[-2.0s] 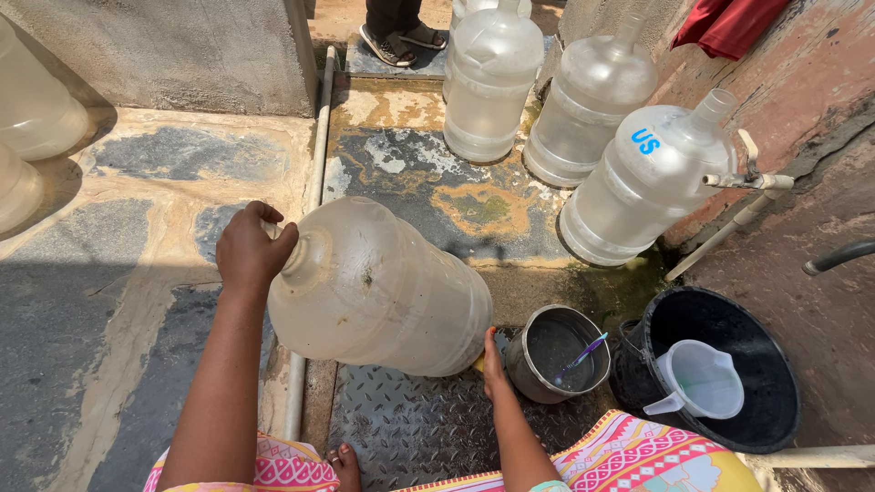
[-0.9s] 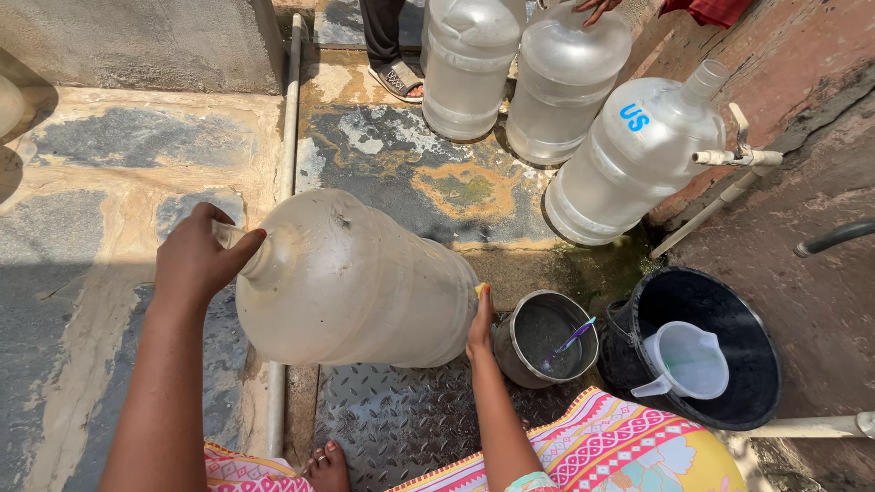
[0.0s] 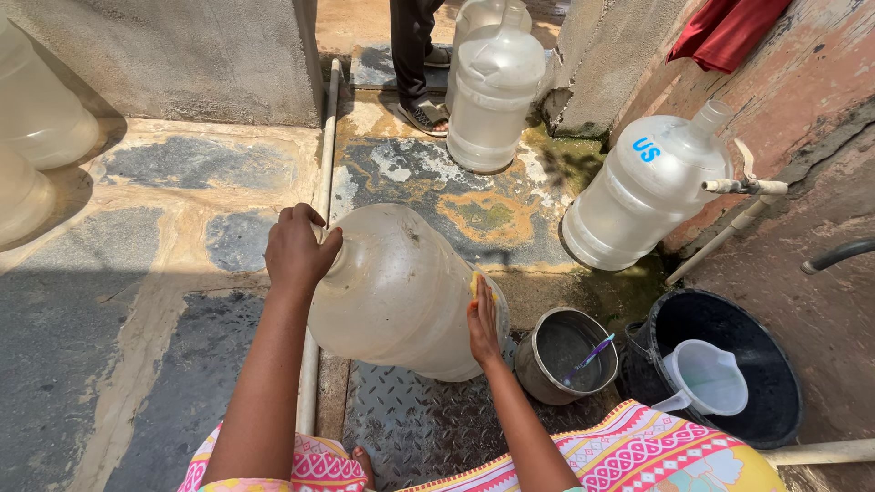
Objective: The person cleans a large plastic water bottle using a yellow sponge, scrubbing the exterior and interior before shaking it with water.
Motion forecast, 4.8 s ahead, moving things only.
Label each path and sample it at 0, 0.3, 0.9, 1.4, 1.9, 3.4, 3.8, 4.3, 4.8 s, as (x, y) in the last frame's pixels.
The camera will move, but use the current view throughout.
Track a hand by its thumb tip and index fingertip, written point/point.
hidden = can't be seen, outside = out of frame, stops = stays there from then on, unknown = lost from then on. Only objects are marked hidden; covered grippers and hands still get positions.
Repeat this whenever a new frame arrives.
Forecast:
large clear plastic water bottle: (405, 291) (401, 292) (433, 317) (445, 300) (448, 299) (410, 262) (407, 260) (416, 276) (409, 288)
yellow sponge: (476, 284) (422, 270) (451, 240) (440, 254) (462, 233) (434, 272) (449, 257) (450, 260) (502, 299)
left hand: (338, 234)/(317, 225) (337, 233)/(316, 225) (412, 241)/(389, 211) (392, 240)/(371, 239) (446, 263)/(436, 241) (376, 228)/(362, 218) (357, 233)/(345, 221) (389, 253)/(381, 242) (363, 247)/(346, 248)
right hand: (473, 302)/(481, 276) (411, 316)/(422, 256) (389, 313)/(412, 238) (375, 311)/(408, 244) (424, 301)/(436, 227) (407, 316)/(420, 265) (433, 313)/(444, 256) (423, 304)/(441, 250) (517, 294)/(501, 285)

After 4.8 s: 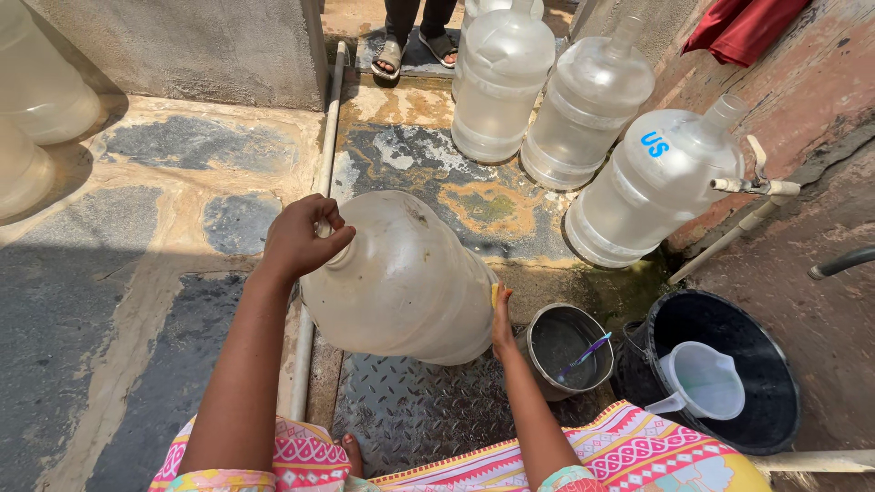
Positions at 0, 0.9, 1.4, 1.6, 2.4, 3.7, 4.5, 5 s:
large clear plastic water bottle: (399, 279) (392, 280) (389, 282) (388, 282) (381, 289) stops
yellow sponge: (495, 294) (505, 312) (485, 298) (478, 293) (426, 256) (473, 280) stops
left hand: (350, 235)/(333, 235) (341, 227)/(312, 237) (335, 227)/(311, 236) (336, 227)/(312, 235) (302, 223)/(288, 230) stops
right hand: (510, 290)/(496, 280) (515, 304)/(506, 302) (510, 316)/(481, 315) (507, 317)/(484, 315) (444, 295)/(430, 255) (459, 304)/(476, 279) stops

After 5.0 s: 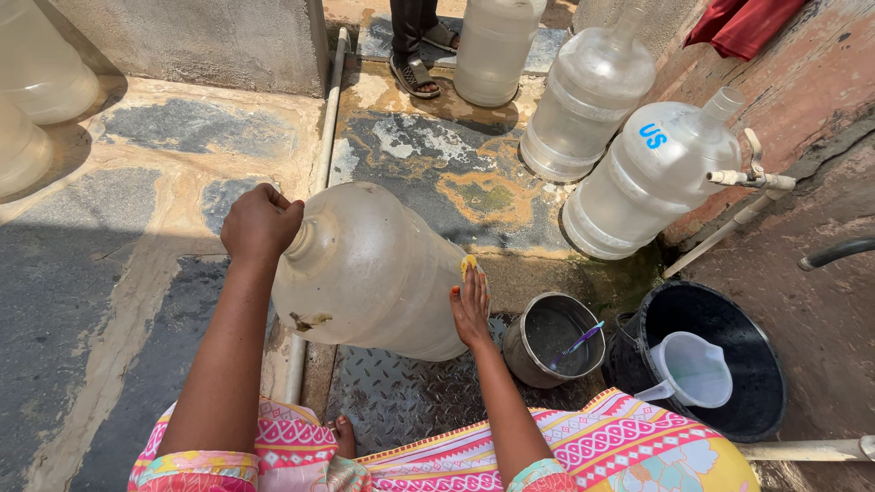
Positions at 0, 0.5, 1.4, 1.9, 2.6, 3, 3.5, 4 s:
large clear plastic water bottle: (372, 273) (389, 280) (387, 264) (382, 241) (379, 236) (368, 260) (371, 288) (326, 287)
yellow sponge: (469, 267) (485, 282) (493, 293) (426, 251) (409, 249) (424, 264) (439, 280) (453, 294)
left hand: (299, 208)/(285, 216) (348, 232)/(326, 194) (324, 215)/(304, 187) (306, 204)/(278, 188) (295, 203)/(269, 193) (275, 196)/(247, 199) (286, 225)/(232, 226) (412, 281)/(408, 255)
right hand: (453, 290)/(472, 266) (483, 291)/(489, 278) (496, 293)/(499, 285) (409, 301)/(423, 252) (401, 300)/(408, 250) (488, 302)/(470, 299) (473, 289)/(486, 290) (414, 314)/(454, 293)

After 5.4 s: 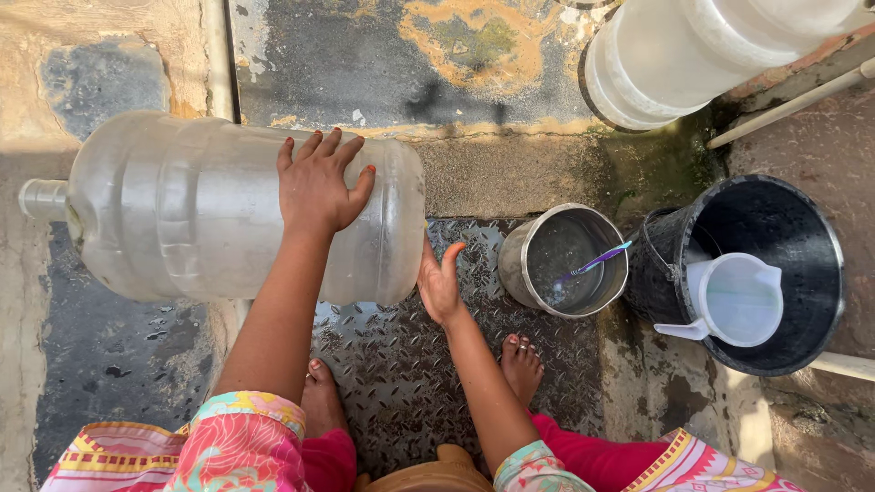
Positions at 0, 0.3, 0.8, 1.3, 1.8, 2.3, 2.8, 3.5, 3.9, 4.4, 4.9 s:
large clear plastic water bottle: (243, 210) (246, 203) (244, 203) (250, 201) (247, 206) (244, 224) (236, 235) (262, 302) (357, 272) (344, 268) (364, 252)
yellow sponge: hidden hidden hidden hidden (412, 140) (391, 221) (389, 215) (389, 269) (468, 185) (417, 207) (284, 261)
left hand: (368, 169)/(357, 137) (371, 169)/(360, 136) (370, 164)/(359, 134) (369, 161)/(358, 133) (371, 164)/(360, 134) (367, 169)/(361, 142) (354, 173)/(357, 155) (202, 256)/(123, 203) (260, 243)/(250, 208) (254, 228)/(244, 200) (262, 205)/(252, 181)
right hand: (463, 246)/(413, 224) (442, 198)/(398, 193) (441, 237)/(403, 226) (428, 212)/(395, 209) (449, 147)/(410, 128) (377, 277)/(386, 226) (357, 248)/(369, 205) (372, 303)/(389, 252) (427, 201)/(471, 162) (401, 230)/(427, 177) (272, 342)/(270, 267)

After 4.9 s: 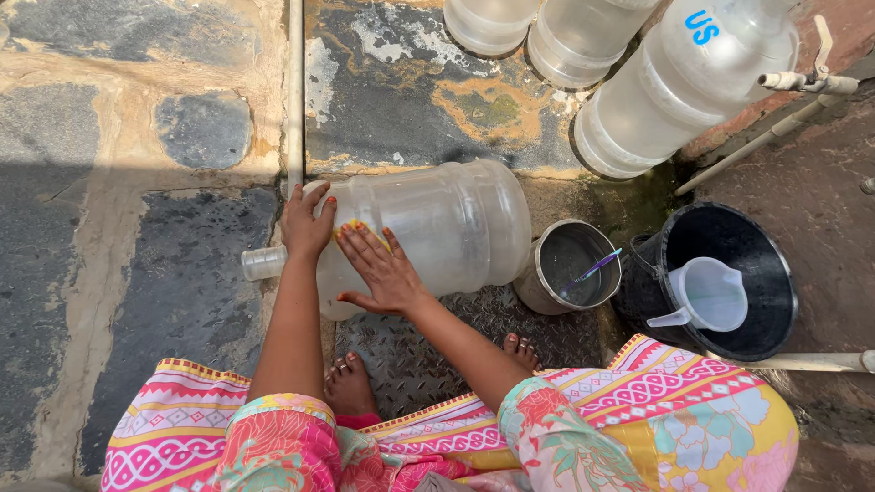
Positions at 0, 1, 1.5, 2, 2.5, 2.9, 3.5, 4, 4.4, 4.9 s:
yellow sponge: (354, 232) (474, 185) (479, 191) (374, 210) (329, 205) (496, 194) (476, 208) (528, 213) (483, 187) (508, 196)
left hand: (333, 202)/(325, 185) (320, 218)/(299, 195) (313, 210)/(300, 193) (316, 209)/(303, 192) (317, 207)/(306, 190) (312, 202)/(304, 188) (315, 203)/(296, 200) (318, 227)/(284, 234) (326, 204)/(283, 207) (321, 201)/(286, 201)
right hand: (339, 296)/(344, 237) (433, 210)/(476, 178) (451, 210)/(481, 176) (362, 261)/(374, 207) (316, 248)/(326, 207) (459, 230)/(489, 196) (454, 229)/(481, 195) (500, 204)/(526, 215) (456, 207)/(484, 178) (486, 216)/(516, 184)

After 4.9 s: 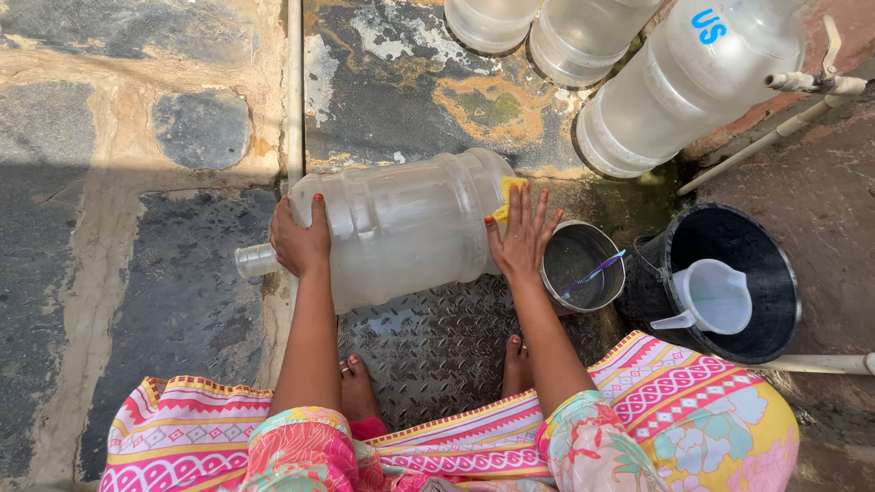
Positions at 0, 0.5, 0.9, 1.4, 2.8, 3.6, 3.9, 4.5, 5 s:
yellow sponge: (510, 197) (397, 231) (463, 170) (456, 191) (494, 178) (500, 179) (343, 241) (534, 220) (513, 191)
left hand: (319, 199)/(284, 199) (322, 198)/(286, 195) (325, 198)/(289, 196) (313, 197)/(291, 191) (319, 205)/(298, 188) (312, 201)/(301, 185) (306, 198)/(297, 184) (285, 217)/(279, 203) (324, 221)/(292, 197)
right hand: (488, 217)/(518, 185) (385, 262)/(389, 237) (434, 179)/(464, 163) (439, 227)/(453, 187) (468, 195)/(489, 170) (463, 204)/(491, 175) (328, 307)/(331, 253) (505, 211)/(530, 204) (474, 201)/(515, 186)

